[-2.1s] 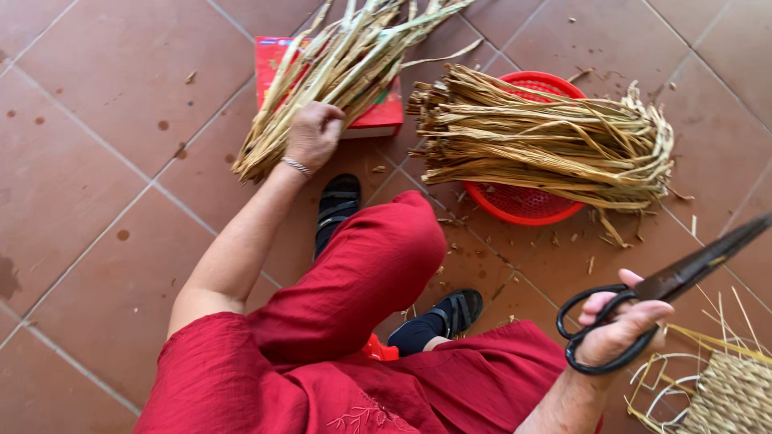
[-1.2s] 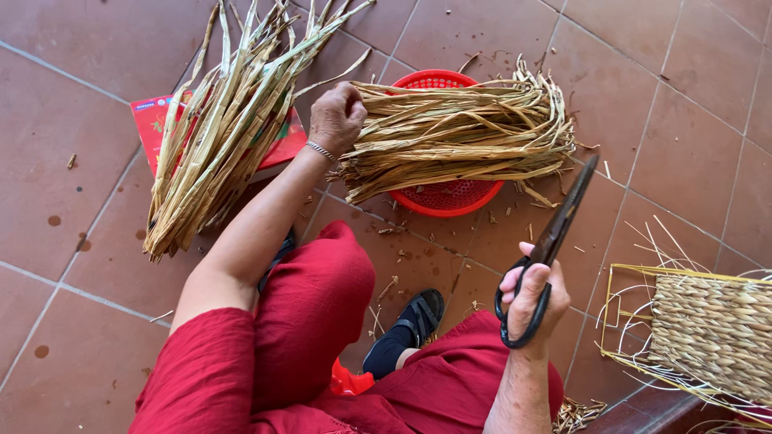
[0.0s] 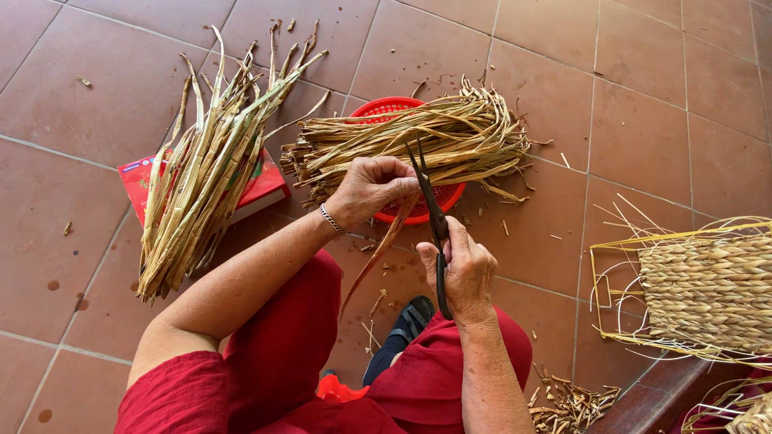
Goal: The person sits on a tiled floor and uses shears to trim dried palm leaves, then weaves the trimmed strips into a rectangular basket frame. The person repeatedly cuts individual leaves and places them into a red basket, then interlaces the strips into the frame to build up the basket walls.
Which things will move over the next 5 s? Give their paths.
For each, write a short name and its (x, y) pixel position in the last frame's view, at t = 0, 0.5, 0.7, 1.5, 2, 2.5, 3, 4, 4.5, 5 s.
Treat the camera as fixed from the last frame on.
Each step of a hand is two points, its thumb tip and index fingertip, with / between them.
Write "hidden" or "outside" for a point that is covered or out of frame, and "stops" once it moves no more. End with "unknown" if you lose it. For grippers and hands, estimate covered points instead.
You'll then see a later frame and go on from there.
black metal shears: (437, 225) (513, 216) (512, 210) (483, 202) (483, 197) (463, 206) (444, 214) (497, 204) (487, 208) (485, 209)
brown dried leaf strip: (386, 241) (331, 78) (212, 96) hidden hidden hidden hidden hidden hidden hidden
tan dried leaf strip: hidden hidden hidden hidden hidden (362, 103) (396, 201) (217, 22) (190, 183) hidden
left hand: (415, 185)/(417, 184) (229, 107)/(216, 92) (163, 176)/(154, 164) (273, 187)/(269, 184) (320, 156)/(309, 145) (355, 106)/(353, 99) (417, 169)/(424, 160) (131, 80)/(117, 80) (158, 248)/(156, 252) (249, 187)/(249, 188)
right hand: (418, 241)/(444, 218) (514, 229)/(488, 218) (516, 223)/(491, 214) (479, 216)/(469, 210) (473, 209)/(470, 204) (450, 219)/(458, 201) (423, 232)/(449, 200) (493, 216)/(477, 211) (476, 220)/(473, 214) (473, 221)/(474, 214)

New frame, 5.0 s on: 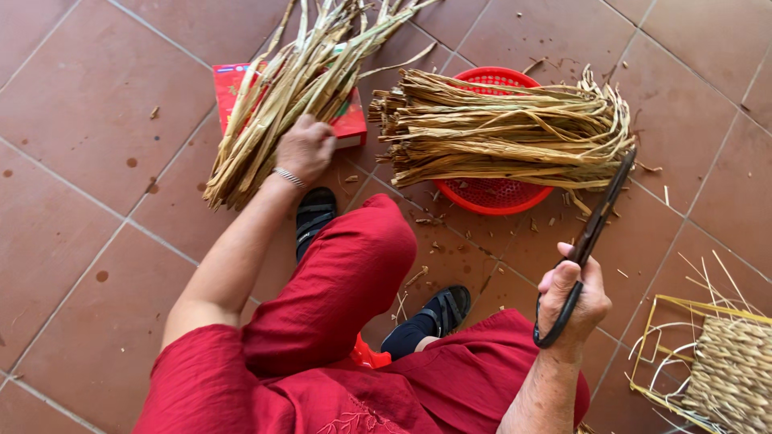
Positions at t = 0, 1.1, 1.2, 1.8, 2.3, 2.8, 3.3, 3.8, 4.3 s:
black metal shears: (581, 251) (586, 260) (587, 255) (615, 217) (601, 166) (595, 217) (550, 353) (555, 346) (565, 312)
pair of thin pale leaf strips: hidden hidden hidden (512, 131) (538, 3) (561, 70) (527, 261) (529, 283) (533, 214)
left hand: (330, 137)/(329, 137) (399, 143)/(407, 141) (412, 143)/(414, 144) (479, 113)/(477, 114) (515, 27)/(511, 27) (564, 74)/(556, 82) (487, 305)/(480, 294) (504, 349)/(524, 340) (540, 249)/(539, 238)
right hand: (566, 261)/(563, 248) (567, 266)/(572, 253) (571, 263)/(576, 250) (609, 223)/(600, 215) (601, 170)/(585, 176) (549, 220)/(576, 203) (510, 346)/(533, 331) (520, 346)/(536, 323) (574, 335)/(549, 283)

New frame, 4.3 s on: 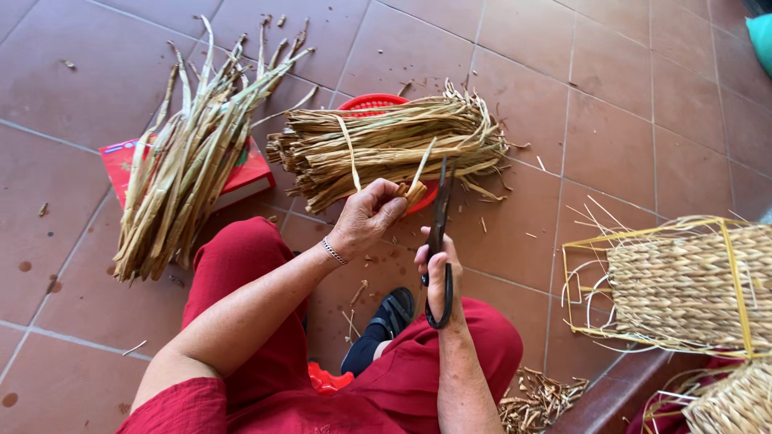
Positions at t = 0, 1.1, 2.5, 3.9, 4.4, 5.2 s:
black metal shears: (437, 244) (415, 253) (472, 260) outside outside outside
partly woven yellow basket frame: (669, 287) (669, 287) (669, 287) (669, 287) (669, 287) (647, 292)
pair of thin pale leaf strips: (392, 178) (381, 192) (166, 70) hidden hidden hidden
left hand: (405, 203)/(405, 197) (399, 217)/(399, 211) (68, 90)/(41, 88) unknown
right hand: (441, 254)/(424, 229) (418, 263)/(403, 251) (494, 251)/(459, 252) outside outside (752, 330)/(727, 334)

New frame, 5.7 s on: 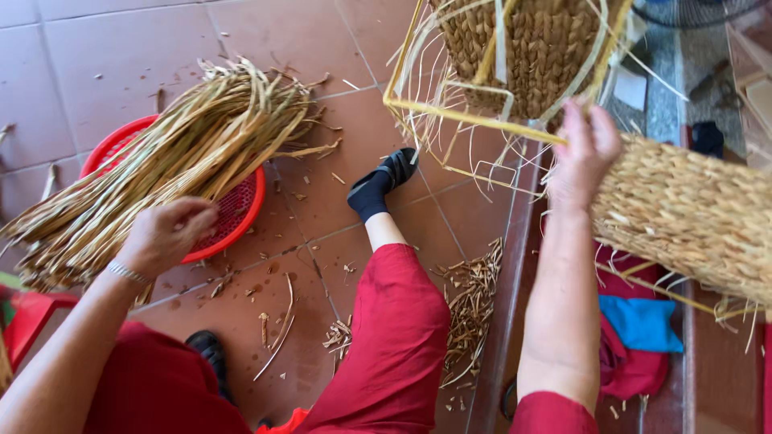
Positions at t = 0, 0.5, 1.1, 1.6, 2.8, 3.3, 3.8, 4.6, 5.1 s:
partly woven yellow basket frame: (513, 72) (415, 205) (371, 206) (349, 162) (437, 213) (435, 205) (441, 196) (436, 224) (430, 192)
left hand: (211, 217)/(212, 209) (191, 160)/(204, 168) (163, 177)/(186, 187) (199, 183)/(195, 176) (209, 203)/(250, 171) (230, 218)/(254, 172) (290, 220)/(301, 195) (279, 249)/(298, 236) (260, 224)/(279, 204)
right hand: (571, 110)/(571, 106) (604, 156)/(588, 162) (539, 120)/(522, 111) (553, 177)/(529, 153) (668, 283)/(616, 286) (632, 276)/(597, 256) (583, 249)/(553, 238) (572, 271)/(560, 257) (578, 245)/(582, 225)

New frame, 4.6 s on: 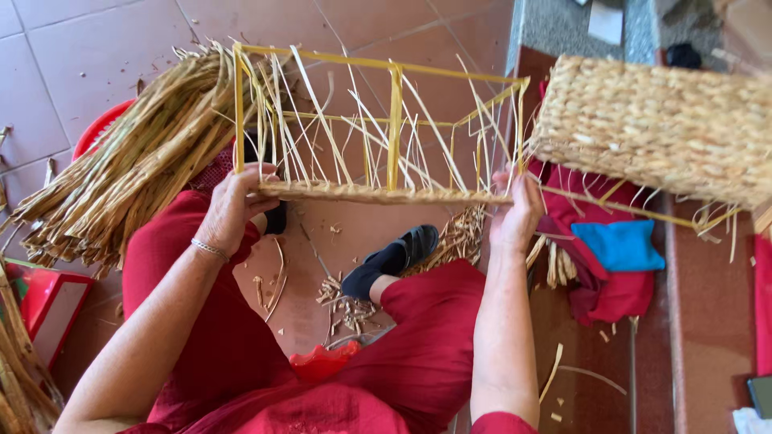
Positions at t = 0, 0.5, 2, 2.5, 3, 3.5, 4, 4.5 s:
partly woven yellow basket frame: (386, 139) (375, 96) (348, 83) (388, 90) (382, 132) (354, 133) (348, 182) (322, 186)
left hand: (250, 177)/(269, 170) (229, 152)/(245, 136) (255, 115)/(254, 103) (276, 147)/(273, 120) (287, 193)/(279, 163) (244, 204)/(233, 172) (239, 222)/(236, 208) (194, 209)/(209, 209)
right hand: (524, 176)/(514, 167) (519, 144)/(523, 127) (469, 112)/(478, 111) (528, 155)/(544, 152) (524, 166)/(544, 161) (502, 178)/(519, 168) (460, 230)/(482, 213) (429, 228)/(453, 211)

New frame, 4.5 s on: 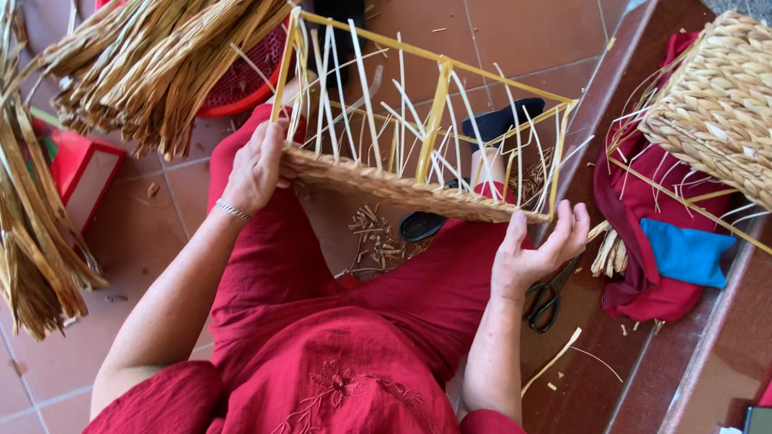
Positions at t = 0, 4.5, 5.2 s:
partly woven yellow basket frame: (420, 139) (377, 109) (364, 121)
long pale dried leaf strip: hidden outside (301, 149)
left hand: (276, 132)/(285, 130) outside (264, 96)/(267, 76)
right hand: (524, 214)/(561, 205) (492, 61)/(501, 52) (307, 157)/(299, 147)

